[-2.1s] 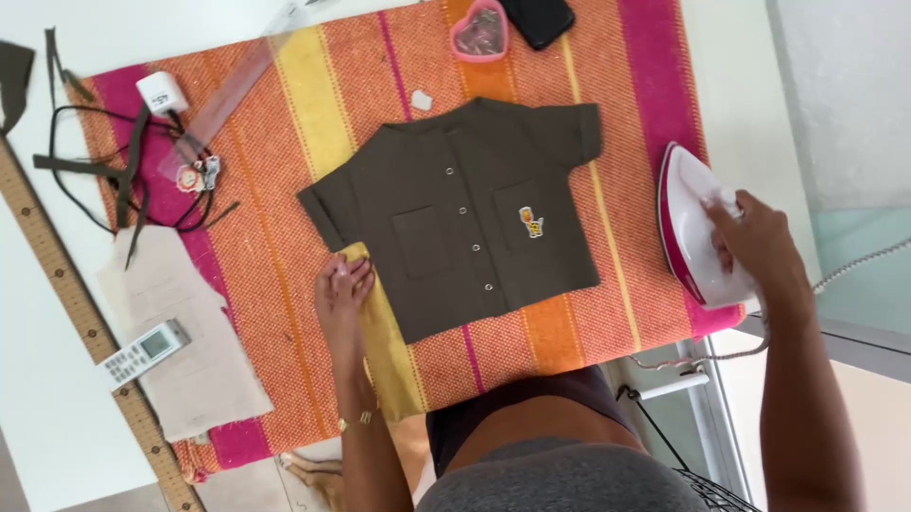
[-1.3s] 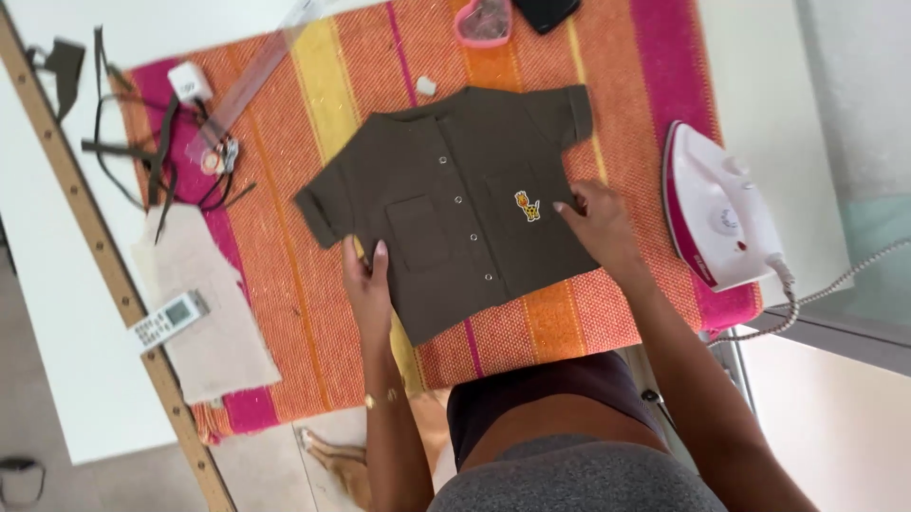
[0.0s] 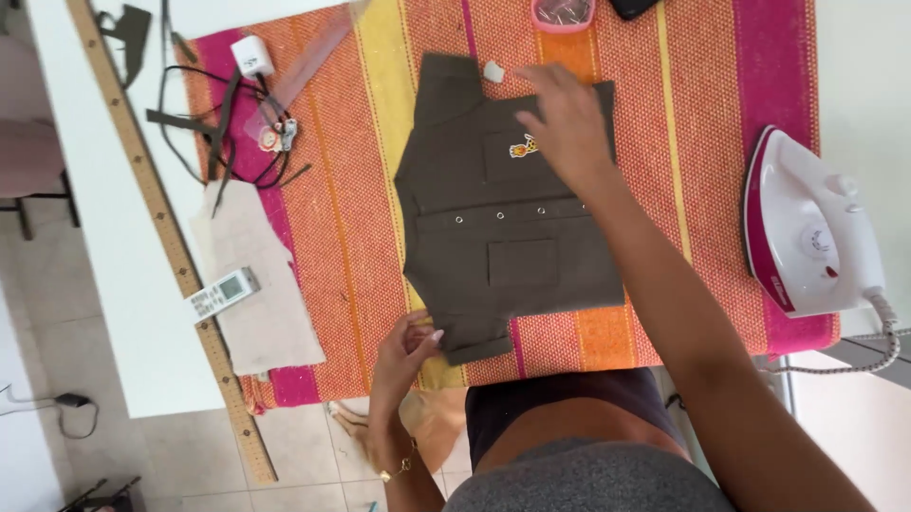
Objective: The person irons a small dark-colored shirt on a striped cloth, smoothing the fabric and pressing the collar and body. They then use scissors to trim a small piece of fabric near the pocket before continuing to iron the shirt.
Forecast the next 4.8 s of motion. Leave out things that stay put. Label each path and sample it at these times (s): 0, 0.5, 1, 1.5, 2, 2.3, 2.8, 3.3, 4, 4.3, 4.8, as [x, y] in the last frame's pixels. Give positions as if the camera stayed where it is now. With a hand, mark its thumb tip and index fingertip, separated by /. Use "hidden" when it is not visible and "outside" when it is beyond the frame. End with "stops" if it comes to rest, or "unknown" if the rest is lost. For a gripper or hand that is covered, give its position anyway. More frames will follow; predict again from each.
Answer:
small dark olive shirt: [505, 213] [505, 215] [509, 248] [507, 237] [506, 232] [509, 240] stops
white and magenta iron: [809, 225] [809, 225] [809, 225] [809, 225] [809, 225] [809, 225] [769, 206] [556, 168] [555, 168] [547, 171] [533, 175]
left hand: [438, 334]/[430, 314] [459, 324]/[445, 302] [432, 286]/[417, 270] [445, 267]/[436, 260] [490, 255]/[489, 231] [558, 273]/[553, 227] [414, 146]/[397, 147] [485, 125]/[462, 123] [466, 116]/[454, 123] [462, 106]/[458, 109] [462, 101]/[458, 105]
right hand: [520, 120]/[516, 76] [606, 277]/[617, 277] [599, 249]/[613, 214] [612, 233]/[620, 228] [605, 223]/[618, 218] [792, 192]/[816, 183] [771, 203]/[792, 230] [536, 177]/[563, 152] [536, 167]/[563, 149] [527, 167]/[558, 154] [513, 164]/[547, 150]

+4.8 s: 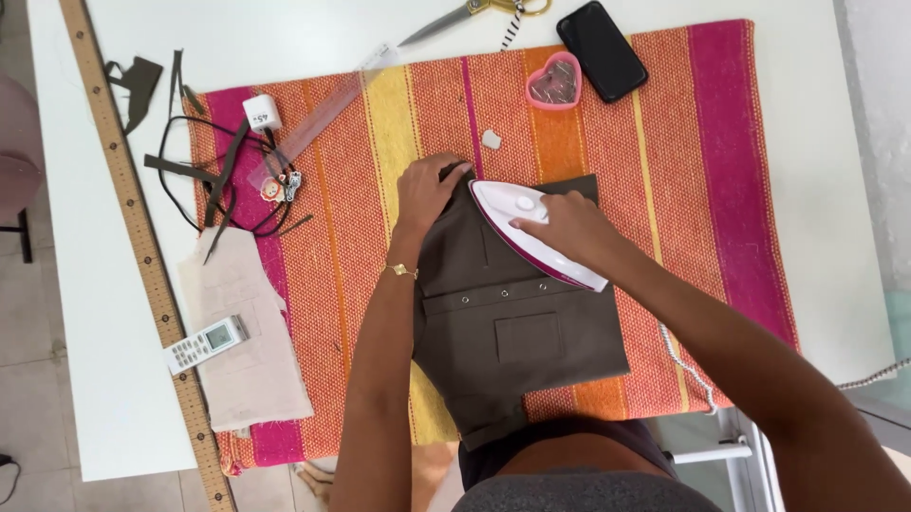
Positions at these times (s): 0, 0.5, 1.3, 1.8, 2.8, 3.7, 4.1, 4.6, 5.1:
small dark olive shirt: [510, 293] [510, 293] [510, 293] [504, 281] [525, 281] [515, 277] [518, 286] [527, 300] [524, 310]
white and magenta iron: [534, 233] [529, 234] [532, 235] [585, 213] [726, 223] [716, 236] [831, 232] [789, 246] [703, 241]
left hand: [468, 163]/[463, 165] [468, 164]/[461, 163] [468, 165]/[463, 164] [435, 167]/[422, 145] [494, 321]/[498, 322] [597, 307]/[598, 309] [583, 336]/[571, 343] [589, 361]/[611, 362] [606, 429]/[606, 436]
right hand: [516, 223]/[546, 210] [507, 222]/[541, 216] [512, 220]/[544, 216] [578, 191]/[596, 207] [766, 186]/[748, 225] [803, 229]/[744, 252] outside/[882, 248] [874, 232]/[828, 268] [714, 238]/[739, 208]

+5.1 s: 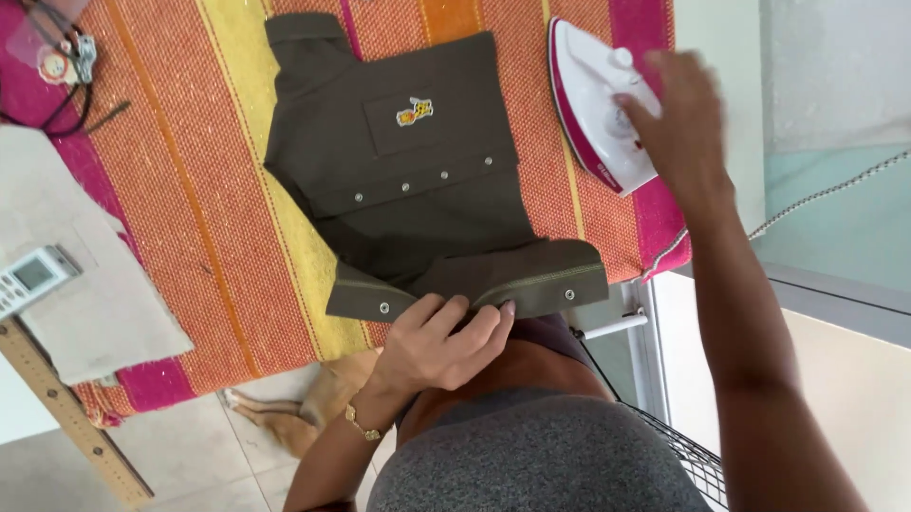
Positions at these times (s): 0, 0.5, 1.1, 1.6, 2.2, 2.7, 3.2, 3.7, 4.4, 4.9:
small dark olive shirt: [416, 192] [422, 190] [427, 195] [427, 197] [424, 196] [396, 157] [409, 181] stops
white and magenta iron: [605, 108] [605, 108] [605, 108] [605, 108] [605, 108] [605, 108] [605, 108] [605, 108] [456, 118] [390, 110]
left hand: [505, 305]/[505, 312] [490, 305]/[506, 301] [485, 316]/[497, 308] [474, 322]/[496, 324] [365, 332]/[372, 324] [300, 212]/[304, 210] [371, 239]/[345, 199] [383, 237]/[357, 204] [323, 76]/[301, 74] [296, 124]/[270, 123]
right hand: [619, 98]/[644, 58] [539, 324]/[522, 319] [546, 317]/[553, 318] [560, 335]/[534, 339] [546, 311]/[544, 300] [510, 181]/[503, 185] [518, 248]/[542, 259] [601, 120]/[618, 115] [436, 127]/[464, 89] [369, 116]/[398, 86]

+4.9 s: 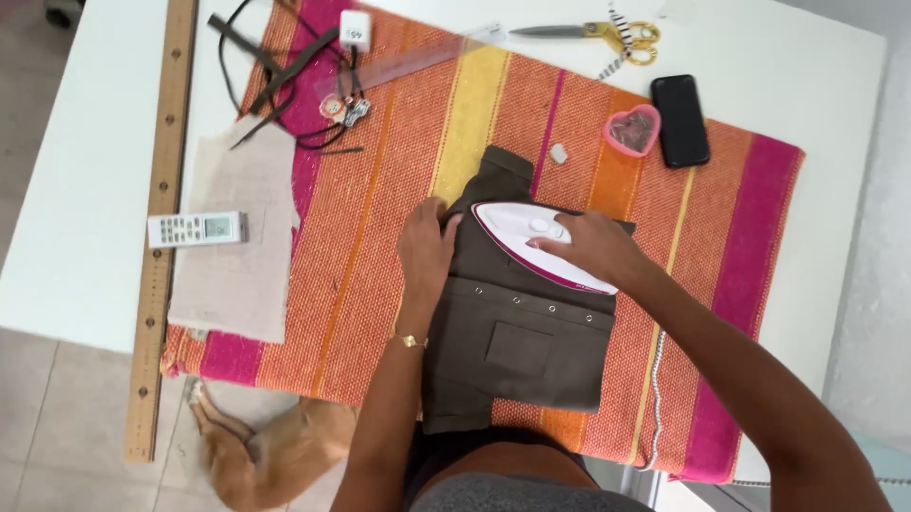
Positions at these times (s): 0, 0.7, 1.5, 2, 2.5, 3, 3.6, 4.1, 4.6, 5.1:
small dark olive shirt: [518, 300] [518, 300] [518, 300] [513, 306] [487, 325] [476, 324] [469, 323] [457, 320] [472, 318] [472, 318]
white and magenta iron: [544, 245] [559, 247] [732, 301] stops
left hand: [459, 217]/[441, 206] [433, 221]/[429, 217] [426, 260]/[416, 245] [456, 392]/[435, 367] [372, 252]/[362, 209] [539, 250]/[521, 238] [558, 247]/[555, 237] [587, 305]/[582, 265] [595, 309]/[592, 268] [590, 307]/[593, 268]
right hand: [533, 244]/[555, 231] [551, 245]/[575, 229] [724, 284]/[753, 278] [555, 233]/[559, 215] [581, 361]/[593, 350] [605, 287]/[599, 301] [604, 289]/[596, 302] [603, 292]/[596, 290] [596, 302]/[599, 272] [660, 306]/[687, 275]

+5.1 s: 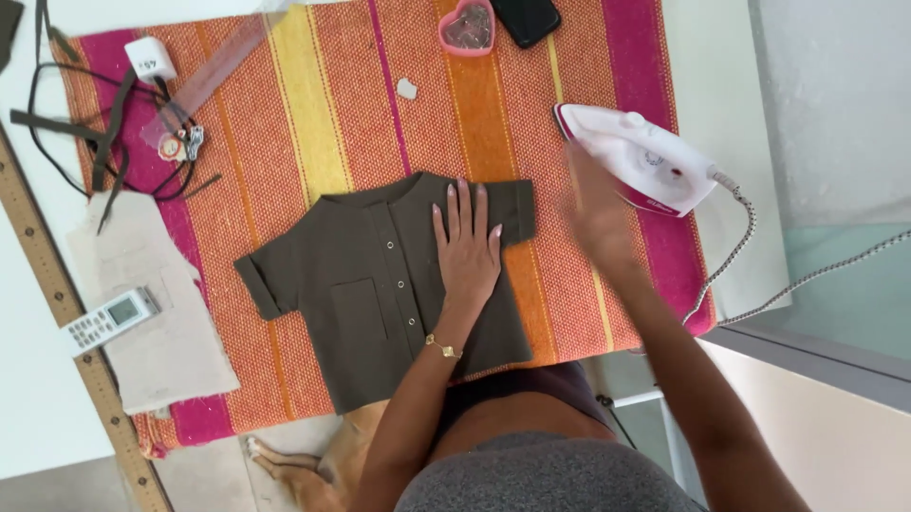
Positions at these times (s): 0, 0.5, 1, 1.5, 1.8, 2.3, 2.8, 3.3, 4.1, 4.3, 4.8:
white and magenta iron: [639, 159] [625, 185] [506, 221] [518, 226] [514, 222] [503, 215] [539, 222] [613, 211] [524, 220] [520, 219] [522, 227]
left hand: [499, 225]/[483, 186] [474, 224]/[465, 186] [441, 212]/[419, 178] [440, 185]/[426, 188] [434, 182]/[421, 193] [430, 181]/[417, 194] [433, 181]/[417, 193] [434, 180]/[413, 194] [437, 174]/[418, 183] stops
right hand: [564, 192]/[573, 151] [622, 161]/[636, 182] [502, 210]/[525, 211] [511, 218]/[537, 217] [507, 215]/[537, 212] [496, 204]/[529, 204] [539, 210]/[565, 218] [623, 202]/[632, 236] [518, 206]/[550, 211] [509, 209]/[543, 216] [516, 218]/[550, 224]

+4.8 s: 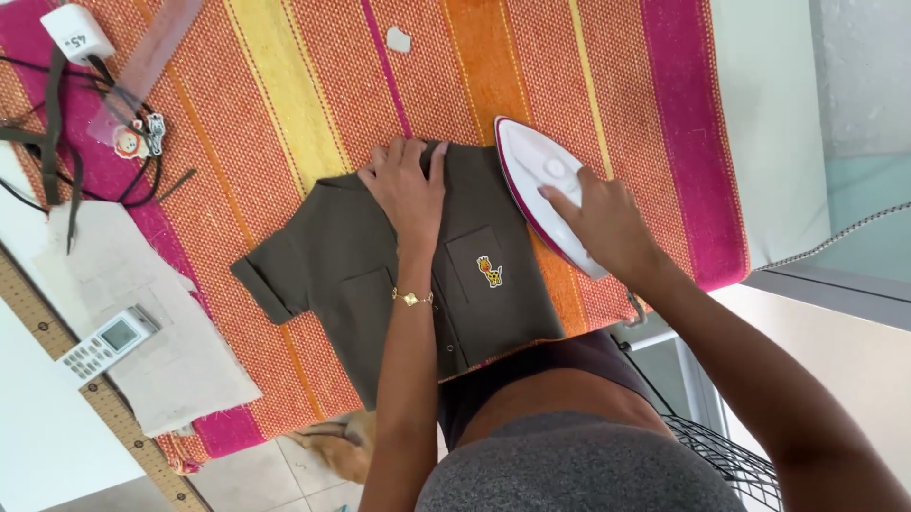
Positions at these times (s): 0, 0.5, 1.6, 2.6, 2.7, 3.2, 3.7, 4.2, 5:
white and magenta iron: [549, 196] [576, 236] [547, 188] [529, 195] [520, 191] [511, 185] [628, 117] [668, 110] [667, 126]
left hand: [444, 143]/[428, 154] [449, 139]/[424, 159] [445, 143]/[428, 157] [431, 145]/[428, 148] [438, 158]/[429, 154] [411, 175]/[395, 169] [422, 223]/[395, 191] [492, 268]/[478, 222] [293, 243]/[268, 220]
right hand: [543, 188]/[578, 188] [561, 237]/[598, 236] [539, 177]/[565, 169] [519, 189]/[548, 172] [512, 179]/[539, 163] [497, 179]/[525, 159] [624, 89]/[641, 121] [666, 84]/[697, 113] [511, 166]/[517, 130]

